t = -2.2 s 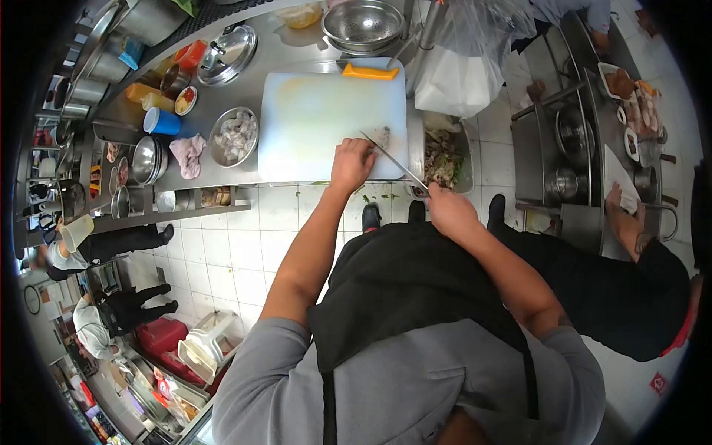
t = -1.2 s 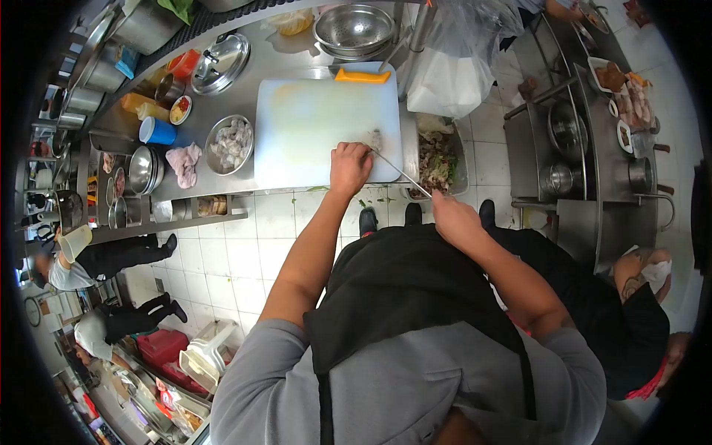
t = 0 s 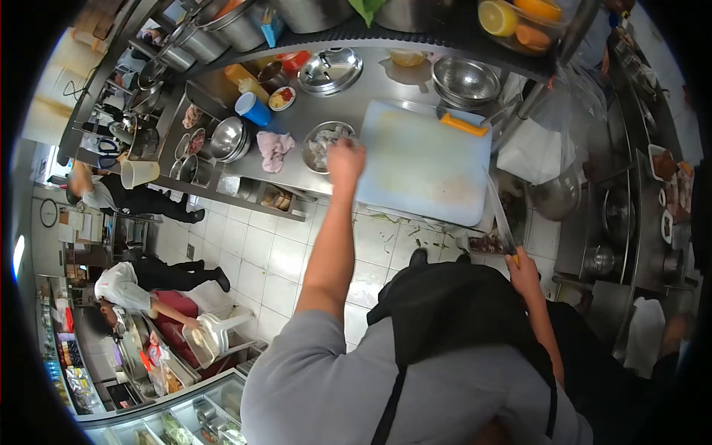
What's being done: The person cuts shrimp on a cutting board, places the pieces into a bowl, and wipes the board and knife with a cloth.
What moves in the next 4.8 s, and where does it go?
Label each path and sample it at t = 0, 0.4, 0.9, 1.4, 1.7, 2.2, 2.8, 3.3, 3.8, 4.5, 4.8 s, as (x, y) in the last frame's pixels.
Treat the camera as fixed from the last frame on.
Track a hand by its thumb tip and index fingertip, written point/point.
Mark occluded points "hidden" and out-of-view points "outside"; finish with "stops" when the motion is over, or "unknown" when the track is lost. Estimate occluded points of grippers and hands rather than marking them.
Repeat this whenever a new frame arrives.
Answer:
large knife with yellow handle: (504, 228) (492, 225) (481, 229) (474, 227) (474, 229) (480, 238) (478, 236) (487, 241) (480, 239) (485, 243) (491, 247)
left hand: (360, 148)/(348, 144) (313, 149)/(314, 142) (313, 145)/(313, 136) (323, 152)/(319, 147) (328, 153)/(322, 149) (324, 149)/(322, 145) (339, 152)/(328, 142) (324, 149)/(322, 135) (325, 149)/(319, 143) (318, 144)/(313, 142) (327, 142)/(321, 133)
right hand: (507, 257)/(515, 257) (498, 256)/(506, 254) (486, 260)/(493, 262) (477, 259)/(486, 257) (477, 261)/(486, 260) (482, 266)/(490, 261) (480, 266)/(489, 263) (488, 271)/(496, 272) (481, 269)/(489, 264) (486, 270)/(493, 267) (491, 273)/(497, 270)

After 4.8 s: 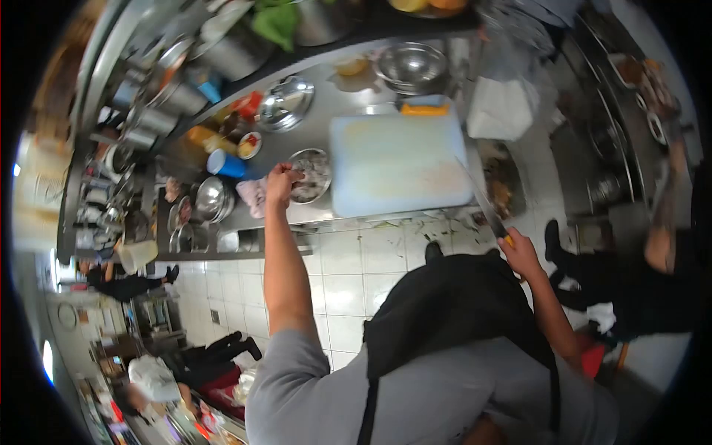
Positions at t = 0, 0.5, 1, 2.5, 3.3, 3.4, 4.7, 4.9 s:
large knife with yellow handle: (492, 216) (505, 220) (497, 214) (499, 212) (517, 213) (518, 219) (505, 175) (496, 169)
raw grey shrimp: (296, 174) (452, 179) (458, 175) (452, 176) (444, 167) (450, 171) (459, 167) (467, 173)
left hand: (301, 172)/(293, 166) (442, 185)/(444, 175) (456, 182)/(458, 172) (442, 185)/(445, 172) (442, 173)/(444, 167) (447, 176)/(447, 166) (469, 176)/(448, 166) (471, 190)/(459, 163)
right hand: (500, 241)/(506, 236) (511, 244)/(518, 242) (507, 239)/(513, 239) (506, 239)/(512, 238) (521, 241)/(525, 241) (523, 243)/(527, 244) (519, 186)/(521, 187) (511, 177)/(514, 180)

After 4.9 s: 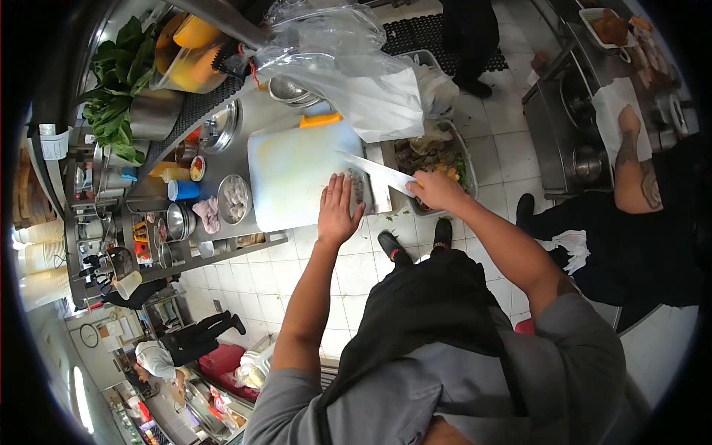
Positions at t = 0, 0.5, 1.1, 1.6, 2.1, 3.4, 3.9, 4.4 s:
large knife with yellow handle: (393, 178) (391, 181) (386, 211) (370, 238) (372, 275) (439, 220) (418, 218) (412, 216)
right hand: (410, 186)/(421, 185) (403, 187)/(415, 187) (397, 231)/(409, 233) (371, 265)/(380, 269) (374, 293)/(383, 296) (452, 243)/(460, 239) (437, 236)/(448, 232) (431, 232)/(440, 229)

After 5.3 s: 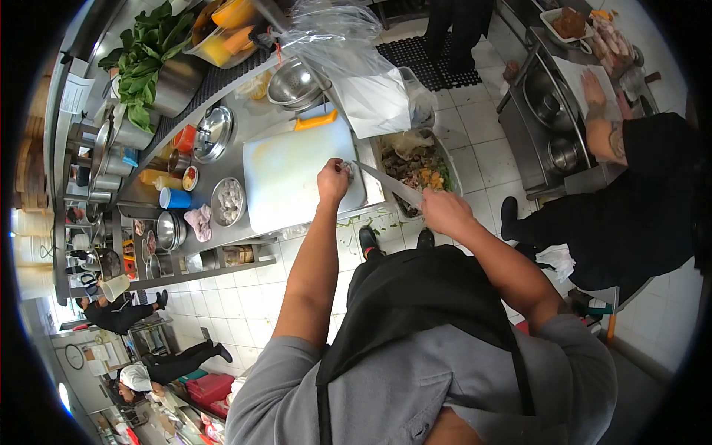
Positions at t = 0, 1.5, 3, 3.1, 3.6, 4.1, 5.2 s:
large knife with yellow handle: (404, 191) (400, 194) (430, 201) (432, 203) (442, 205) (457, 212) (458, 222)
raw grey shrimp: (347, 170) (338, 185) (330, 188) (330, 187) (330, 188) hidden (331, 190)
left hand: (347, 168)/(340, 163) (326, 177)/(320, 172) (347, 201)/(344, 198) (346, 202)/(344, 199) (349, 204)/(346, 202) (390, 162)/(383, 163) (327, 176)/(335, 162)
right hand: (422, 205)/(430, 202) (423, 206)/(427, 204) (451, 218)/(458, 217) (451, 220)/(458, 219) (458, 224)/(466, 225) (470, 231)/(477, 233) (471, 240)/(478, 240)

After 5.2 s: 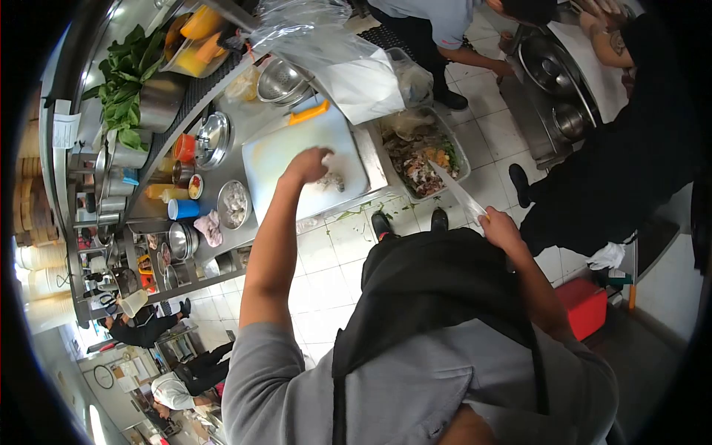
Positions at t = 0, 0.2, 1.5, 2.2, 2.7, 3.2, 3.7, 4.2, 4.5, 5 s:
large knife with yellow handle: (465, 199) (464, 200) (455, 191) (454, 190) (467, 193) (469, 191) (456, 185) (399, 163) (379, 171) (367, 187)
raw grey shrimp: (332, 180) (331, 179) (319, 165) (318, 172) (318, 172) (318, 172) (321, 172) (325, 162) (334, 172) (334, 169)
left hand: (326, 167)/(332, 152) (326, 186)/(324, 171) (329, 176)/(329, 172) (355, 166)/(354, 166) (401, 138)/(400, 139) (401, 125)/(402, 119) (315, 176)/(309, 168) (335, 168)/(327, 167) (329, 187)/(319, 175) (333, 182)/(330, 176)
right hand: (481, 217)/(488, 216) (480, 216)/(487, 215) (472, 209)/(480, 207) (471, 206)/(480, 205) (482, 211)/(489, 212) (484, 212)/(490, 211) (475, 209)/(480, 199) (422, 182)/(428, 170) (400, 189)/(409, 181) (389, 202)/(394, 194)

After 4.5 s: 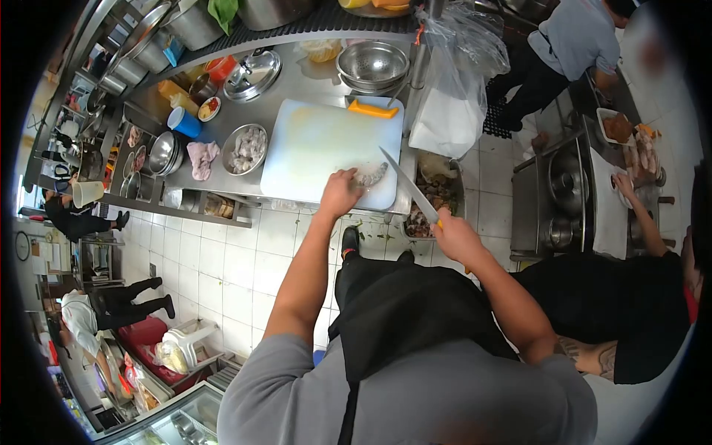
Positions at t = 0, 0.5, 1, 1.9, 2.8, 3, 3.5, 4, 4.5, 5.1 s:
large knife with yellow handle: (423, 201) (403, 209) (403, 208) (396, 203) (418, 200) (396, 195) (367, 196) (366, 195) (367, 196) (363, 207)
raw grey shrimp: (372, 177) (373, 175) (373, 174) (373, 171) (242, 150) hidden hidden hidden hidden hidden
left hand: (360, 188)/(356, 171) (366, 186)/(367, 178) (367, 184)/(367, 177) (346, 172)/(342, 166) (251, 151)/(247, 152) (237, 154)/(237, 152) (252, 150)/(238, 146) (251, 150)/(242, 142) (247, 144)/(238, 133) (236, 147)/(240, 138)
right hand: (434, 227)/(444, 224) (418, 232)/(424, 227) (425, 234)/(424, 227) (418, 230)/(419, 226) (426, 232)/(437, 229) (404, 225)/(415, 222) (372, 222)/(383, 217) (369, 222)/(381, 220) (370, 226)/(382, 219) (367, 235)/(379, 228)

